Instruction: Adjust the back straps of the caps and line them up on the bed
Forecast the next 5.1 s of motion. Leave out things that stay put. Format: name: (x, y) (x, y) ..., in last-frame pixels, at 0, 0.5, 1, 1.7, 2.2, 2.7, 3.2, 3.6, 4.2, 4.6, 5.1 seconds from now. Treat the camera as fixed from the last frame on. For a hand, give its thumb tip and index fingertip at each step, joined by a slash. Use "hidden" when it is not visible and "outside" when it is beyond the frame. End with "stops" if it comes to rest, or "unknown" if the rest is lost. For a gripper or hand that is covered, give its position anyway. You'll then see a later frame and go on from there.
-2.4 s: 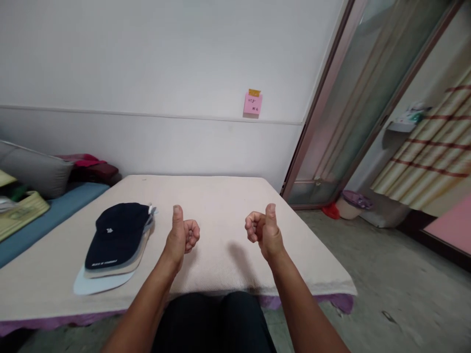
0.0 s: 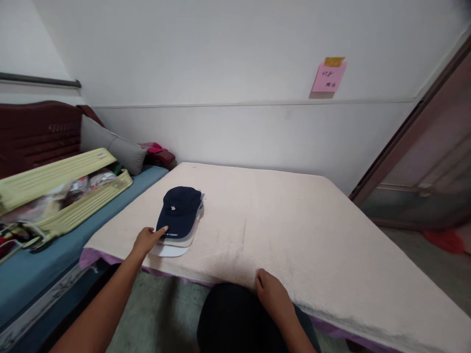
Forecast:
navy baseball cap: (179, 210) (182, 209) (182, 209) (183, 207) (184, 204) (220, 205) (295, 284) (286, 302) (295, 310) (296, 289) (282, 261)
left hand: (166, 228)/(157, 232) (171, 222)/(161, 227) (177, 226)/(165, 219) (181, 228)/(166, 212) (169, 216)/(165, 213) (203, 232)/(204, 224) (248, 303)/(251, 289) (237, 255)/(241, 250) (270, 264)/(274, 256) (277, 245)/(279, 252) (274, 235)/(275, 238)
right hand: (260, 277)/(259, 285) (259, 276)/(259, 283) (257, 275)/(258, 283) (256, 276)/(257, 284) (257, 276)/(256, 283) (258, 265)/(254, 272) (336, 305)/(319, 280) (315, 306)/(307, 291) (309, 272)/(302, 272) (311, 235)/(301, 240) (290, 235)/(292, 242)

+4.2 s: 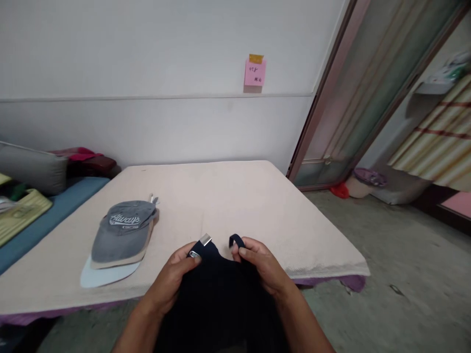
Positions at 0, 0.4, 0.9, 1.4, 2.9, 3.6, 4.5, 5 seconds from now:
navy baseball cap: (219, 292) (225, 274) (223, 252) (220, 258) (220, 264) (222, 265) stops
left hand: (204, 256)/(210, 247) (215, 235)/(219, 241) (219, 225)/(221, 227) (215, 228)/(217, 234) (217, 235)/(219, 236) stops
right hand: (240, 251)/(236, 252) (242, 217)/(235, 224) (233, 221)/(235, 227) (229, 227)/(233, 232) (229, 231)/(232, 239) stops

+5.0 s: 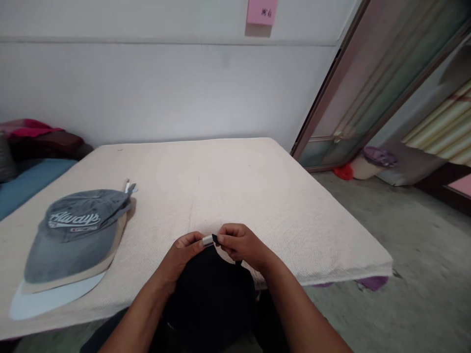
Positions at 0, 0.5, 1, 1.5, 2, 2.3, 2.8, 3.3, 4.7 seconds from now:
navy baseball cap: (212, 292) (216, 292) (214, 293) (214, 294) (215, 295) (217, 300) stops
left hand: (207, 242)/(206, 242) (209, 244)/(209, 247) (208, 242)/(208, 242) (209, 243)/(209, 242) (208, 246)/(209, 243) (211, 251)/(212, 249) (213, 254)/(214, 252) (212, 252)/(213, 250) (211, 250)/(211, 248)
right hand: (217, 236)/(223, 244) (216, 237)/(223, 244) (216, 237)/(223, 245) (215, 239)/(221, 246) (216, 244)/(221, 250) (218, 249)/(223, 254) (219, 248)/(223, 249) stops

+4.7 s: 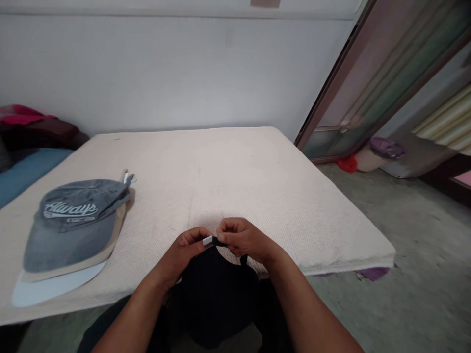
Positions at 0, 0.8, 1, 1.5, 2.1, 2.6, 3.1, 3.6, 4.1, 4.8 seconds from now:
right hand: (217, 237)/(223, 239) (219, 233)/(224, 235) (218, 234)/(224, 236) (218, 240)/(223, 242) (218, 241)/(224, 243) (217, 240)/(222, 241) (219, 241)/(218, 238) (217, 238)/(216, 235) (215, 239)/(212, 236) (217, 238)/(210, 235)

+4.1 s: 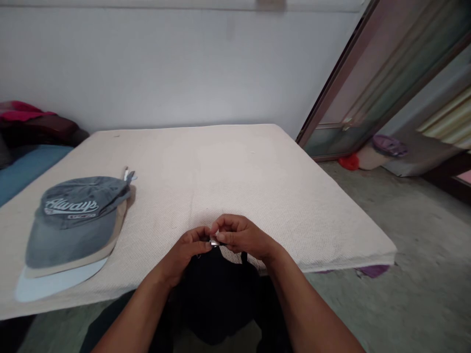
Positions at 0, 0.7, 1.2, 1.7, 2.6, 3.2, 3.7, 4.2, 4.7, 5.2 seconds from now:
left hand: (214, 245)/(217, 235) (213, 241)/(210, 239) (207, 237)/(207, 239) (210, 249)/(206, 240) (211, 246)/(208, 237) (211, 245)/(211, 241) (213, 247)/(213, 240) (212, 243)/(212, 238) (213, 242)/(209, 241) (212, 239)/(211, 246)
right hand: (217, 236)/(213, 233) (218, 235)/(211, 232) (216, 235)/(210, 231) (220, 236)/(225, 241) (217, 239)/(214, 234) (215, 243)/(214, 237) (215, 244)/(212, 238) (213, 241)/(211, 235) stops

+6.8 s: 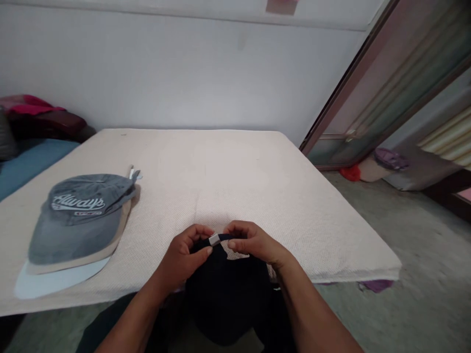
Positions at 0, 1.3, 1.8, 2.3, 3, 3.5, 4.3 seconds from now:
navy baseball cap: (228, 291) (227, 291) (226, 293) (213, 282) (224, 240) (223, 199) (289, 162)
left hand: (213, 247)/(215, 235) (213, 241)/(209, 240) (211, 242)/(205, 247) (189, 225)/(191, 226) (202, 221)/(208, 218) (194, 203)/(202, 200) (199, 211)/(204, 207)
right hand: (228, 243)/(225, 239) (218, 236)/(221, 234) (215, 237)/(218, 236) (225, 228)/(218, 232) (252, 208)/(250, 213) (265, 213)/(259, 209) (312, 177)/(309, 177)

